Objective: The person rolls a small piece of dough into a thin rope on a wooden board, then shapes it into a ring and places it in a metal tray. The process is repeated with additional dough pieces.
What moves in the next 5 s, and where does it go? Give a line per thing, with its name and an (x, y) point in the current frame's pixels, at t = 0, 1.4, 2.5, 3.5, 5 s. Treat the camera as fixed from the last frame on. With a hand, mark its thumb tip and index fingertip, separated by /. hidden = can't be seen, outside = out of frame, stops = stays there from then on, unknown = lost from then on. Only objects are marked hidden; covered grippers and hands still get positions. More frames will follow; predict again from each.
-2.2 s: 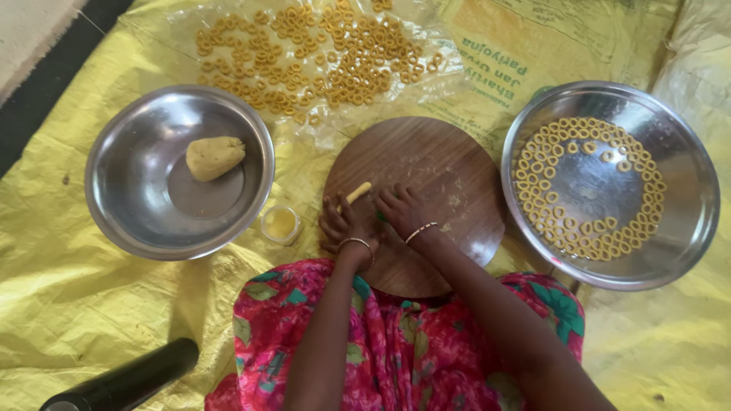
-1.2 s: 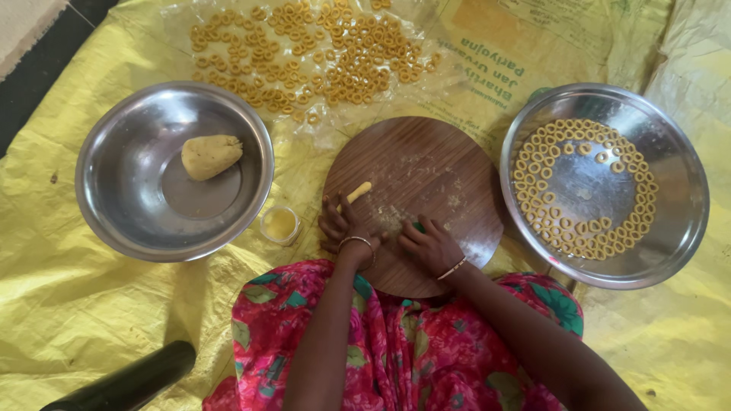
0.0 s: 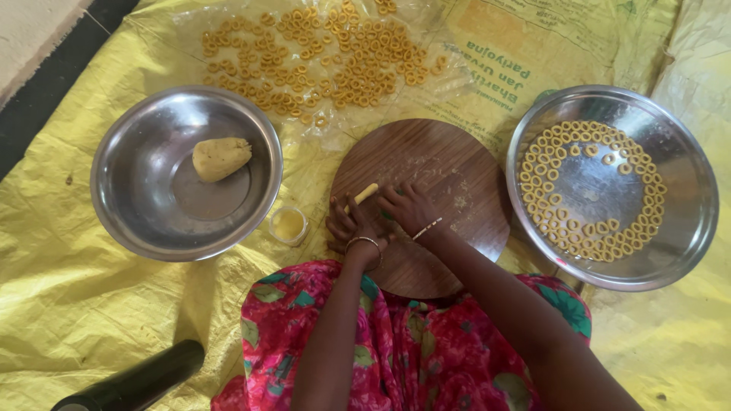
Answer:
green plastic lid: (386, 213) (400, 215) (477, 224) (438, 240) (453, 236)
left hand: (395, 238)/(347, 194) (377, 236)/(343, 196) (388, 231)/(351, 194) (394, 241)/(354, 207) (389, 236)/(352, 197)
right hand: (391, 219)/(384, 201) (390, 236)/(384, 223) (473, 245)/(458, 231) (437, 252)/(425, 231) (460, 242)/(466, 225)

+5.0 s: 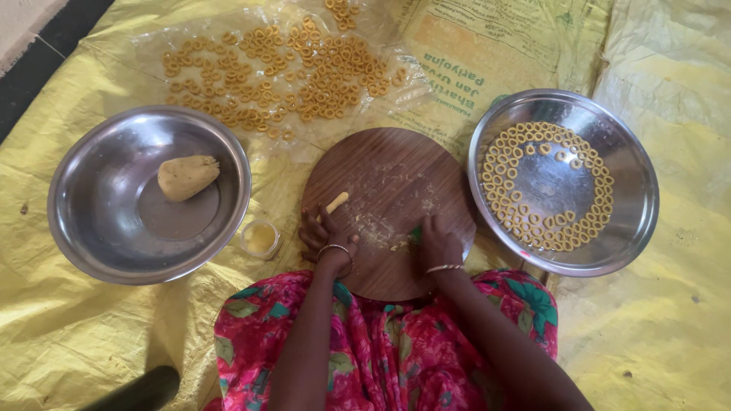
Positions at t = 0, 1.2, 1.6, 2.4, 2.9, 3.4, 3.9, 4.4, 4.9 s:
green plastic lid: (416, 234) (391, 243) (379, 247) (406, 231) (382, 210) (363, 204) (353, 208) (348, 217) (371, 233)
right hand: (423, 239)/(428, 222) (399, 250)/(403, 234) (392, 248)/(394, 228) (411, 242)/(412, 227) (392, 209)/(388, 196) (370, 200)/(364, 188) (364, 204)/(356, 189) (359, 213)/(354, 202) (381, 227)/(367, 208)

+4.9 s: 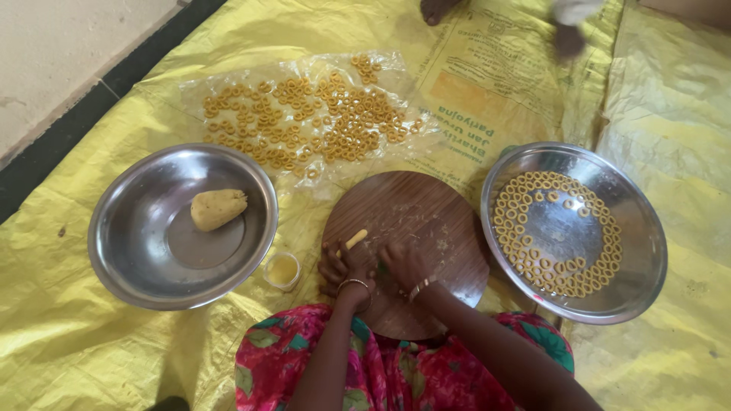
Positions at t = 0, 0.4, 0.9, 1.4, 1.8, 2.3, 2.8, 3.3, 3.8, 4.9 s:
small yellow dough roll: (355, 239) (353, 238) (357, 240) (364, 243) (347, 225) (343, 223) (344, 224) (355, 225) (363, 235) (368, 233)
green plastic lid: (384, 268) (389, 265) (401, 232) (387, 234) (382, 233) (400, 228) (418, 222) (437, 217) (437, 211) (471, 275)
left hand: (373, 274)/(339, 240) (372, 272)/(337, 238) (364, 264)/(344, 239) (356, 252)/(351, 242) (347, 230)/(341, 229) (343, 228)/(339, 226) (345, 231)/(339, 229) (354, 230)/(349, 226) (361, 240)/(357, 238) (368, 242)/(363, 235)
right hand: (394, 263)/(381, 244) (394, 264)/(390, 251) (407, 251)/(409, 226) (394, 236)/(393, 222) (392, 236)/(391, 221) (374, 262)/(368, 242) (369, 250)/(364, 237) (437, 221)/(441, 207) (438, 220)/(442, 209) (468, 282)/(479, 258)

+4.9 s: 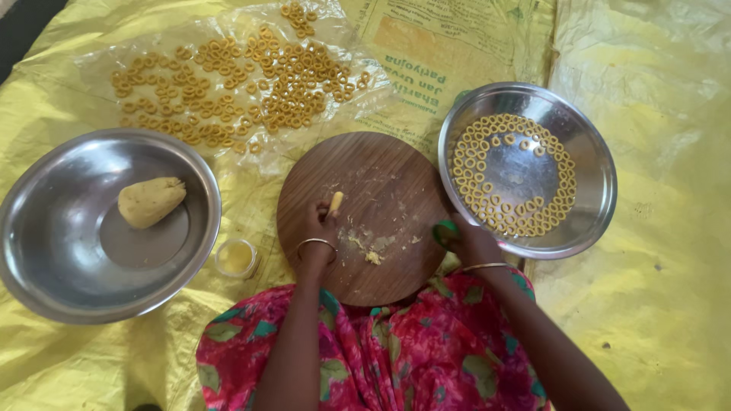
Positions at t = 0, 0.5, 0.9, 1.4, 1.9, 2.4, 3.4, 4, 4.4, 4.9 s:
small yellow dough roll: (335, 204) (372, 230) (365, 239) (381, 260) (365, 214) (370, 224) (375, 243) (366, 206) (381, 247) (387, 237)
green plastic lid: (445, 234) (457, 253) stops
left hand: (335, 213)/(329, 206) (360, 233)/(367, 218) (305, 223)/(307, 219) (297, 216)/(300, 212) (294, 216)/(297, 212) (301, 212)/(304, 208) (299, 213)/(302, 210) (300, 215)/(303, 212) (307, 214)/(311, 212) (306, 214)/(309, 213)
right hand: (441, 240)/(449, 215) (375, 282)/(372, 285) (348, 277)/(340, 279) (369, 300)/(365, 257) (313, 205)/(309, 172) (324, 244)/(314, 211) (383, 267)/(384, 239) (368, 207)/(368, 177) (378, 250)/(382, 216) (382, 237)/(403, 205)

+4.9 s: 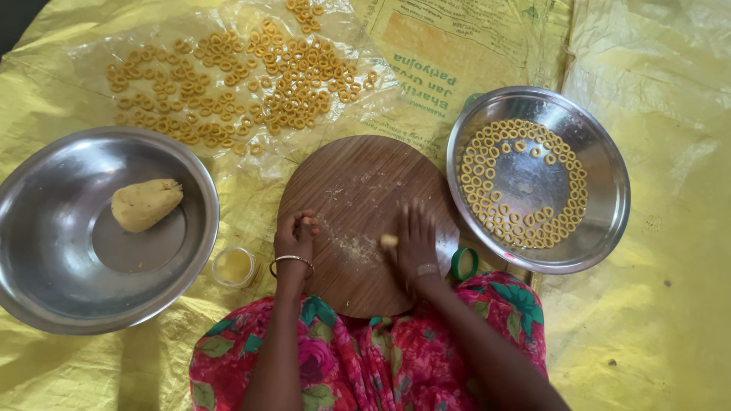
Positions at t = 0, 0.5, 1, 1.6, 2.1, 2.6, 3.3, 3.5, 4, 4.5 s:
small yellow dough roll: (391, 241) (378, 257) (387, 235) hidden hidden (371, 239) hidden hidden hidden (389, 250)
right hand: (385, 241)/(407, 208) (378, 271)/(385, 236) (395, 240)/(392, 219) (357, 190)/(370, 160) (330, 193)/(318, 169) (333, 263)/(322, 234) (354, 212)/(352, 180) (342, 177)/(349, 144) (365, 279)/(360, 244) (344, 274)/(346, 239)

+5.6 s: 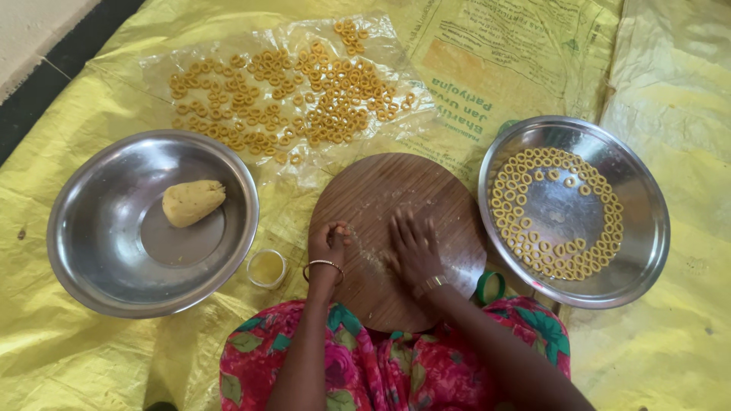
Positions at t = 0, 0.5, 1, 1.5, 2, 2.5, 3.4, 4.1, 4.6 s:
right hand: (385, 253)/(393, 218) (371, 216)/(372, 185) (400, 291)/(390, 278) (404, 249)/(415, 217) (391, 295)/(409, 256) (379, 197)/(397, 166) (379, 236)/(387, 201) (383, 265)/(384, 232) (378, 281)/(387, 244)

